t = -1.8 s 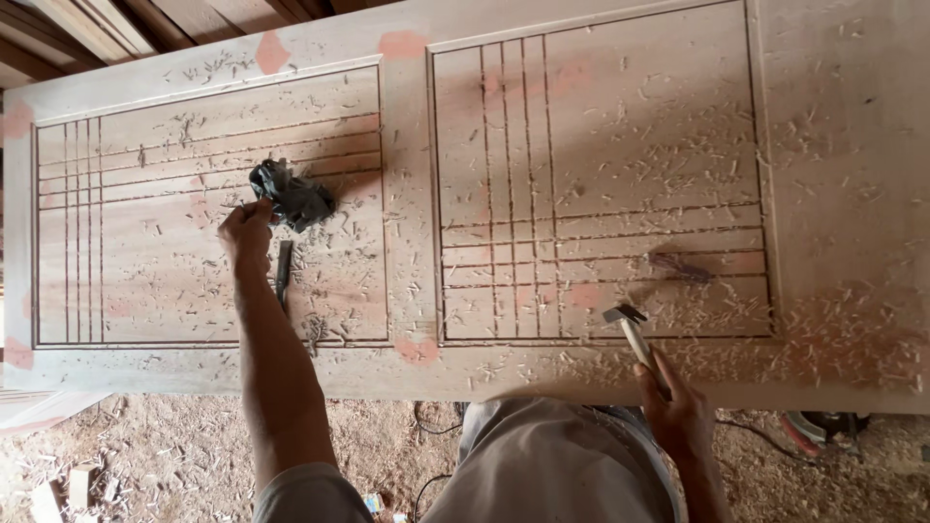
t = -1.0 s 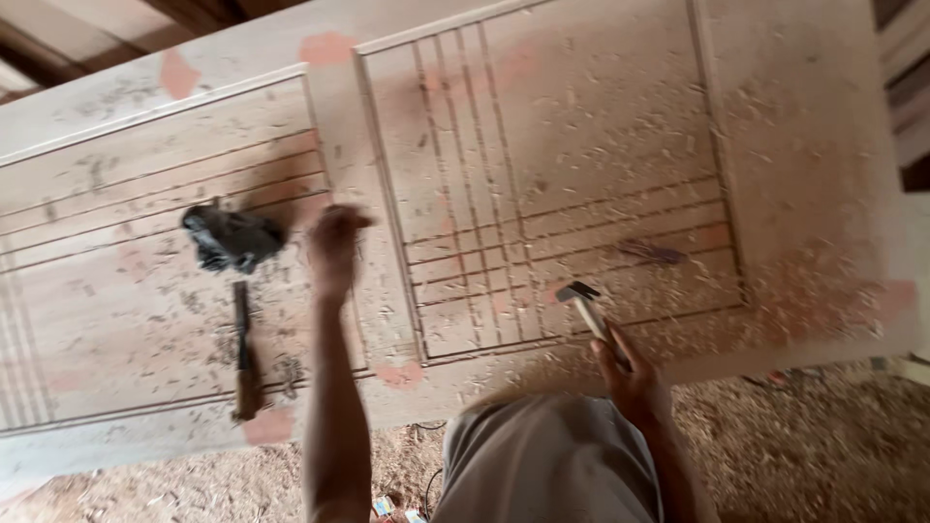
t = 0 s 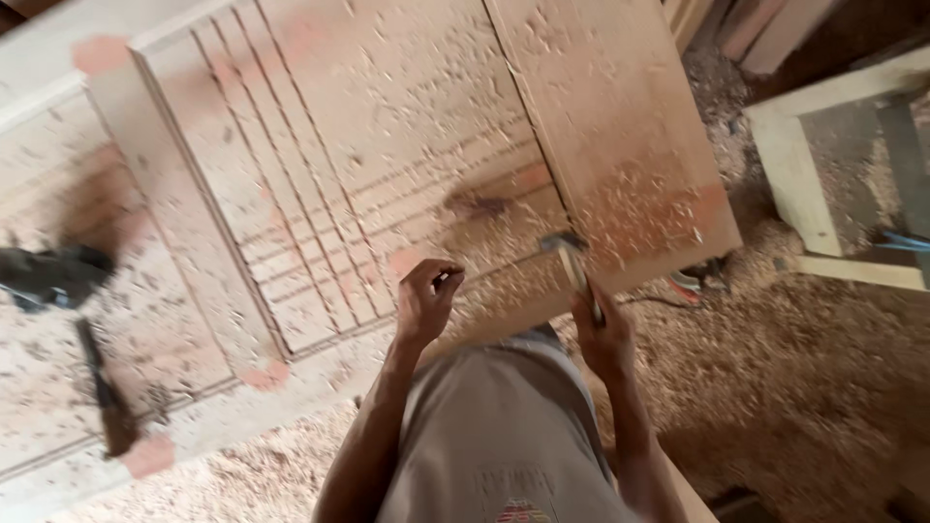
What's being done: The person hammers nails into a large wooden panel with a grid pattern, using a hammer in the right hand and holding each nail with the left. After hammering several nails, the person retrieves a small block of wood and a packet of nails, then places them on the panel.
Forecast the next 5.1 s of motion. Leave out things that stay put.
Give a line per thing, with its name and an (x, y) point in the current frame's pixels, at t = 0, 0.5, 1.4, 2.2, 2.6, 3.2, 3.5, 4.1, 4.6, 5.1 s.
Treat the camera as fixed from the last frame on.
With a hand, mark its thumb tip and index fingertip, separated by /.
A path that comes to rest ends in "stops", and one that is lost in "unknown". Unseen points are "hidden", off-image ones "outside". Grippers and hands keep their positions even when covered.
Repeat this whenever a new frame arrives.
claw hammer with pale wooden handle: (574, 269) (594, 269) (563, 289) (547, 286) (564, 285) (548, 280) (539, 283) (568, 276) (558, 284) (573, 285)
small metal nails: (450, 275) (502, 273) (509, 272) (497, 271) (493, 267) (473, 247) (474, 245) (491, 270) (492, 275) (474, 260)
left hand: (459, 273)/(458, 267) (502, 272)/(503, 266) (509, 278)/(511, 268) (504, 268)/(495, 240) (495, 266)/(485, 240) (476, 255)/(477, 242) (475, 256)/(474, 237) (490, 273)/(491, 268) (488, 272)/(487, 269) (470, 263)/(475, 255)
right hand: (577, 300)/(590, 276) (596, 298)/(605, 269) (574, 318)/(582, 287) (560, 315)/(564, 282) (570, 311)/(572, 279) (557, 306)/(557, 279) (556, 312)/(556, 283) (571, 304)/(581, 277) (566, 315)/(576, 287) (575, 312)/(587, 283)

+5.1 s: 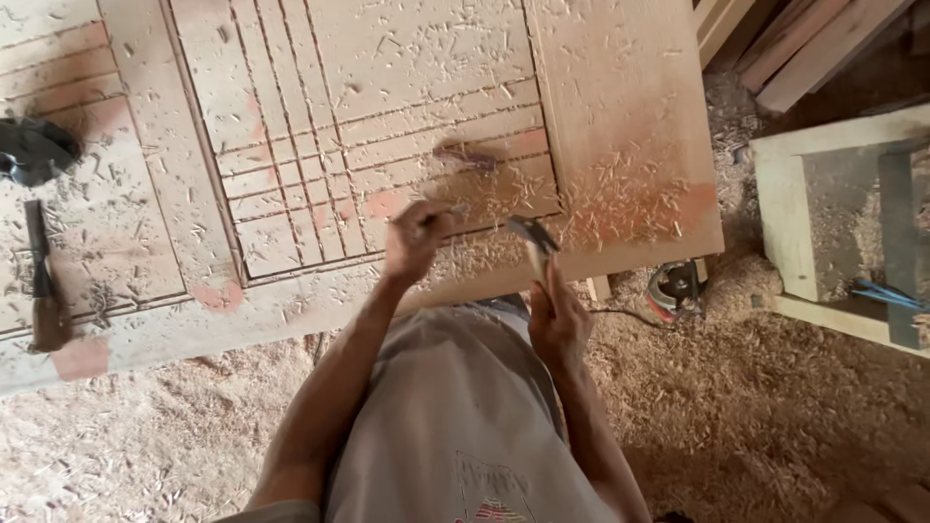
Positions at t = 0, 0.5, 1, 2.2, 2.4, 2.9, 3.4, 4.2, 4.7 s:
claw hammer with pale wooden handle: (539, 259) (529, 237) (533, 211) (583, 136) (571, 110) outside outside outside outside
small metal nails: (446, 218) (361, 177) (388, 49) outside outside outside outside outside outside
left hand: (442, 221)/(448, 214) (375, 169)/(372, 169) (388, 45)/(381, 49) outside outside outside outside outside outside
right hand: (537, 287)/(553, 258) (520, 253)/(534, 275) (518, 229)/(525, 246) (574, 142)/(581, 158) (562, 120)/(567, 134) outside outside outside outside

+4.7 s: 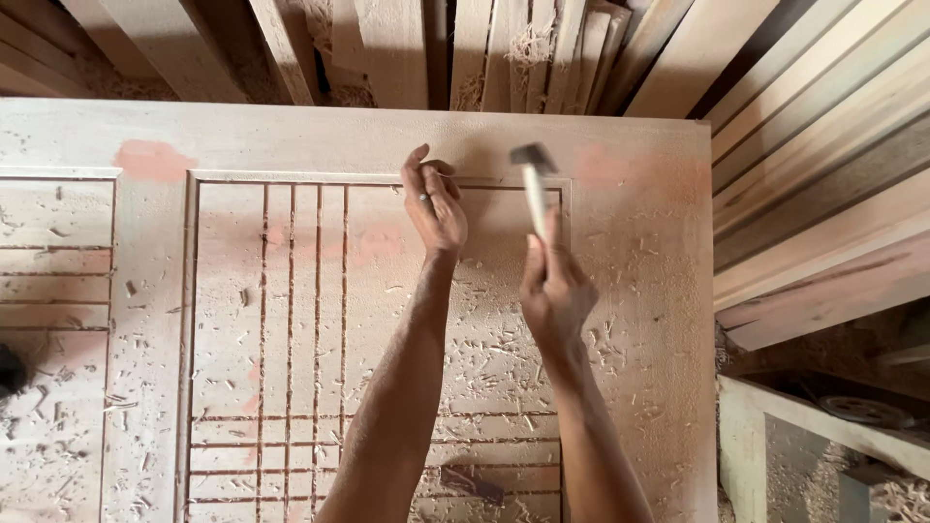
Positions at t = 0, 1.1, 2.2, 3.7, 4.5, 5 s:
claw hammer with pale wooden handle: (536, 198) (532, 201) (563, 233) (556, 239) (549, 301) (575, 480)
small metal nails: (426, 196) (428, 192) (475, 199) (478, 182) outside hidden
left hand: (423, 162)/(426, 140) (428, 164)/(436, 146) (473, 201)/(469, 193) (471, 187)/(473, 183) outside (220, 511)/(235, 502)
right hand: (539, 242)/(559, 211) (529, 245)/(548, 213) (550, 275)/(571, 249) (545, 281)/(567, 252) (536, 310)/(561, 277) (553, 522)/(572, 494)

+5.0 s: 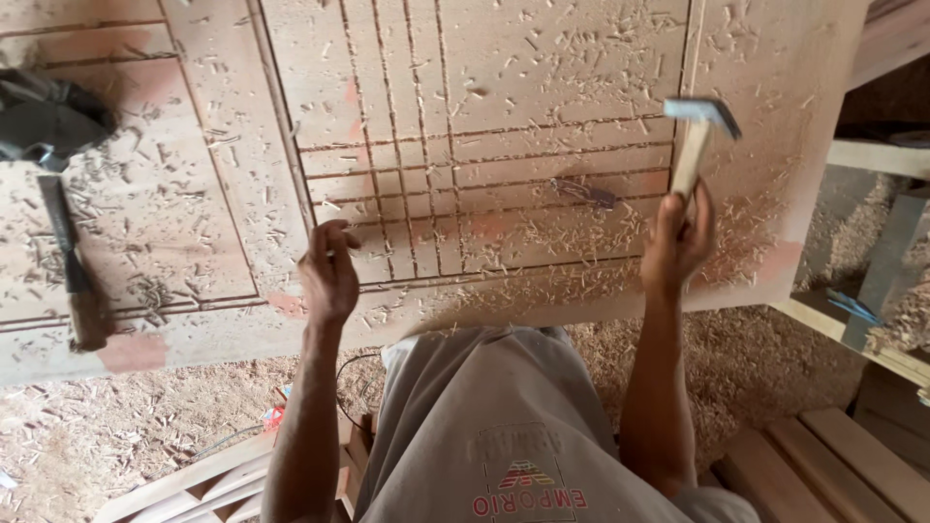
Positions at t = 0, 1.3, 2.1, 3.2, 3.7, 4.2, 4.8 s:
claw hammer with pale wooden handle: (692, 157) (615, 169) (602, 123) outside outside outside outside
small metal nails: hidden (495, 50) hidden outside outside outside outside
left hand: (338, 236)/(349, 229) (489, 47)/(483, 33) outside outside outside outside outside
right hand: (668, 197)/(684, 175) (596, 212)/(612, 191) (579, 173)/(592, 146) (513, 33)/(523, 8) outside outside outside

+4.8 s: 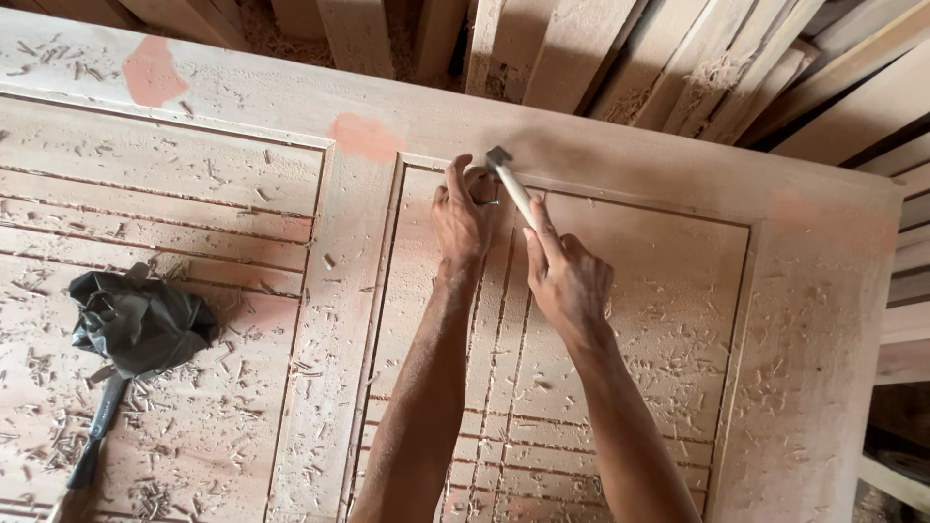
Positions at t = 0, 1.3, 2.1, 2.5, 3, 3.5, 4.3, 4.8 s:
claw hammer with pale wooden handle: (516, 192) (529, 183) (527, 184) (514, 197) (563, 206) (547, 207) (548, 262) (490, 474)
small metal nails: (487, 202) (442, 154) (449, 142) (451, 143) (474, 149) (482, 175) (463, 163) hidden
left hand: (487, 171)/(465, 151) (440, 166)/(438, 154) (448, 164)/(443, 149) (450, 163)/(444, 152) (467, 167)/(464, 161) (472, 176)/(472, 173) (449, 163)/(452, 165) (471, 178)/(471, 177)
right hand: (529, 236)/(542, 197) (533, 233)/(549, 197) (531, 231)/(545, 194) (524, 239)/(535, 201) (553, 249)/(574, 220) (546, 249)/(563, 220) (546, 309)/(544, 290) (490, 518)/outside

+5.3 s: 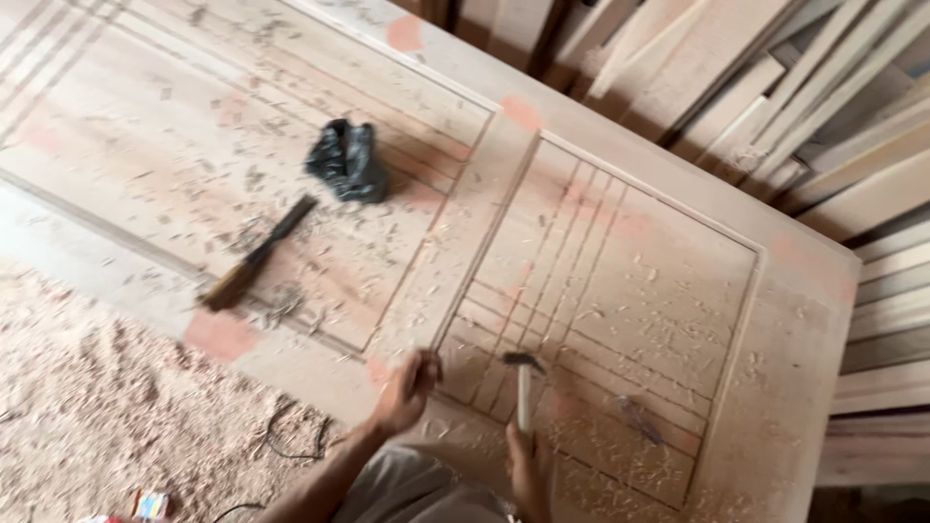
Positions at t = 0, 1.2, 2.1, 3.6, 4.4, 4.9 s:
claw hammer with pale wooden handle: (523, 395) (453, 344) (351, 439) outside outside outside
wood-handled chisel: (259, 254) (259, 254) (261, 282) hidden hidden outside
left hand: (432, 365)/(439, 366) (203, 351)/(211, 352) (259, 308)/(253, 288) outside outside outside
right hand: (515, 423)/(516, 443) (420, 348)/(419, 353) (336, 435)/(330, 430) outside outside outside

